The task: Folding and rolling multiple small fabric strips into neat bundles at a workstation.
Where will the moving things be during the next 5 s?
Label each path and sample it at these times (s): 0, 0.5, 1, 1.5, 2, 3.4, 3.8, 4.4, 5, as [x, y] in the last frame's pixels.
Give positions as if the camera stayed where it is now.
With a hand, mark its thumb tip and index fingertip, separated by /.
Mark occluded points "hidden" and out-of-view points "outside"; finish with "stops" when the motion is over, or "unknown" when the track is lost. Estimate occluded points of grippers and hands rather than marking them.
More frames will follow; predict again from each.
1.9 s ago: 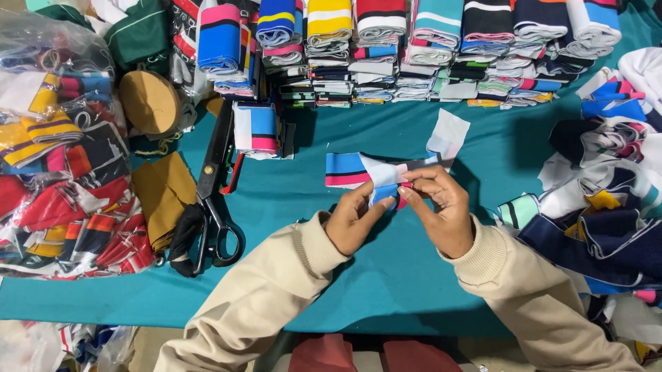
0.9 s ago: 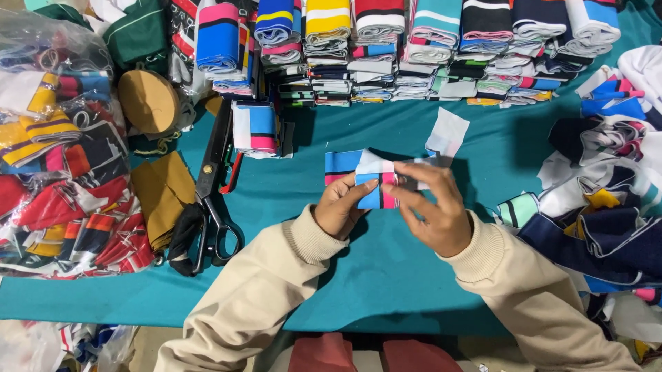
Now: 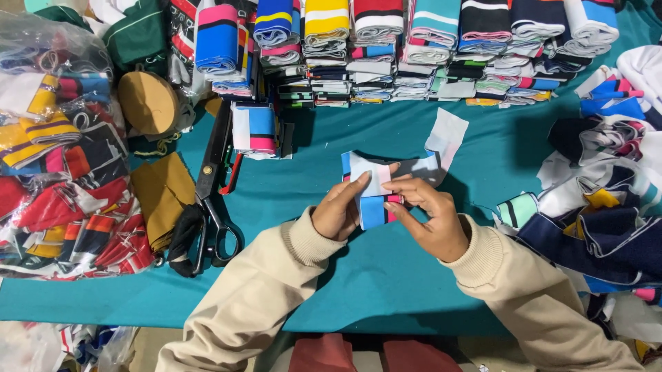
left hand: [371, 168]/[393, 170] [396, 193]/[400, 177] [391, 190]/[394, 167] [378, 183]/[389, 155] [381, 175]/[401, 178] [376, 180]/[387, 175] [370, 179]/[381, 175] [376, 174]/[390, 174] [378, 179]/[395, 171]
right hand: [385, 202]/[381, 186] [387, 201]/[384, 184] [391, 197]/[395, 189] [395, 196]/[381, 197] [383, 218]/[371, 221] [408, 182]/[407, 172] [397, 189]/[387, 188] [390, 214]/[378, 211] [397, 195]/[403, 172]

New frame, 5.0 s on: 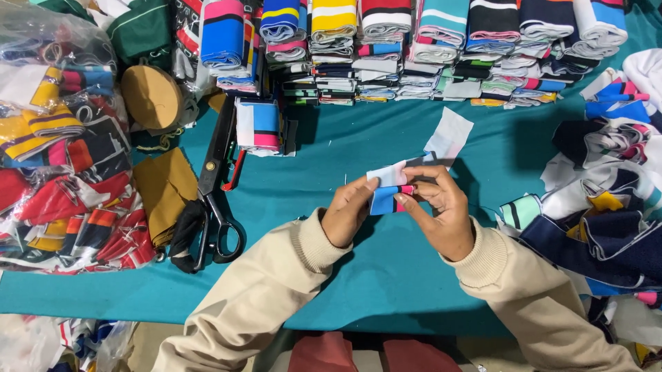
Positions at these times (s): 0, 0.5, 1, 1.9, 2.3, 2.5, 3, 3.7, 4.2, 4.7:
blue, black and pink striped fabric strip: [390, 192] [384, 188] [379, 190] [388, 193] [385, 187] [383, 189] [377, 192] [389, 191] [387, 188] [376, 186]
left hand: [380, 178]/[397, 170] [385, 175]/[392, 161] [375, 176]/[384, 167] [381, 177]/[392, 171] [382, 181]/[386, 164] [382, 182]/[386, 165] [381, 179]/[389, 168] [391, 187]/[396, 165] [393, 189]/[393, 156] [378, 181]/[380, 157]
right hand: [400, 195]/[406, 171] [403, 189]/[410, 175] [394, 194]/[384, 200] [401, 193]/[400, 175] [402, 192]/[407, 176] [401, 192]/[405, 179] [392, 212]/[376, 218] [403, 189]/[409, 176] [398, 189]/[398, 178] [400, 201]/[395, 188]

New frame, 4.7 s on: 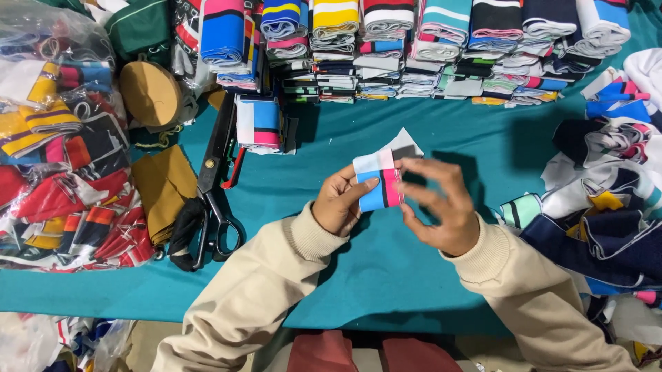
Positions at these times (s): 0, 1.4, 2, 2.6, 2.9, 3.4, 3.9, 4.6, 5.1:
blue, black and pink striped fabric strip: [378, 185] [390, 192] [379, 193] [389, 191] [380, 188] [381, 192] [393, 193] [399, 186] [392, 189]
left hand: [380, 180]/[382, 156] [387, 189]/[388, 166] [385, 173]/[397, 162] [398, 187]/[398, 163] [387, 175]/[389, 154] [387, 179]/[395, 162] [377, 181]/[390, 170] [389, 189]/[392, 165] [383, 196]/[387, 175]
right hand: [402, 200]/[397, 187] [412, 182]/[413, 174] [397, 207]/[386, 213] [402, 192]/[404, 177] [391, 204]/[403, 182] [402, 199]/[389, 203] [406, 192]/[403, 178] [403, 189]/[427, 158] [397, 196]/[397, 171]

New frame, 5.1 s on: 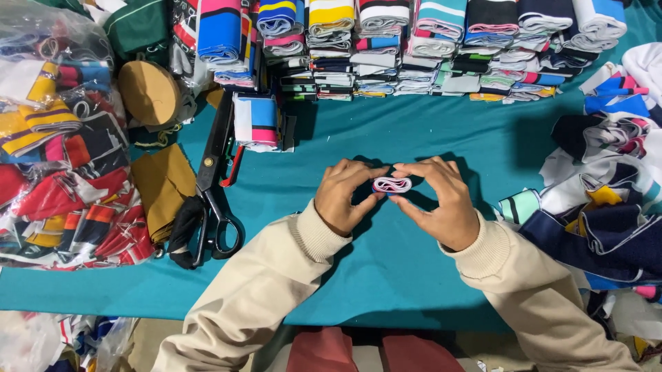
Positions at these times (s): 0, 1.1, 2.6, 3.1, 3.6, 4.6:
blue, black and pink striped fabric strip: [391, 186] [327, 148] [251, 122] [249, 113] stops
left hand: [381, 193]/[386, 172] [323, 163]/[305, 136] [257, 143]/[236, 109] [263, 143]/[245, 109] [262, 144]/[241, 107] [423, 232]/[423, 210]
right hand: [396, 192]/[395, 167] [328, 138]/[331, 119] [262, 106]/[255, 100] [267, 107]/[257, 104] [266, 111]/[256, 105] [448, 126]/[440, 110]

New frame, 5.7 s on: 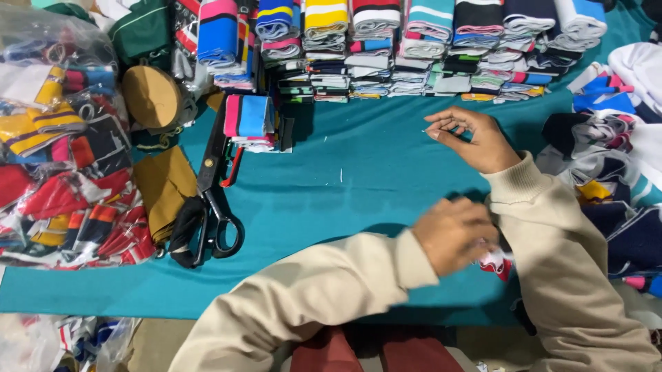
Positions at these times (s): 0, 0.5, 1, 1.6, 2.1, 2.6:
black and white fabric strip: hidden [390, 181] [398, 189] [383, 189] [373, 176] [368, 169]
red and white fabric strip: [495, 262] [453, 265] stops
blue and pink fabric strip with white back: hidden [477, 241] [455, 225] stops
left hand: [490, 251]/[494, 241] [317, 134]/[323, 138] [392, 188]/[383, 186] [393, 189]/[382, 178] [374, 176]/[374, 179] [364, 166]/[363, 194]
right hand: [430, 132]/[426, 121] [430, 190]/[421, 185] [412, 183]/[410, 175] [409, 200]/[407, 197] [406, 182]/[403, 183] [393, 187]/[386, 159]

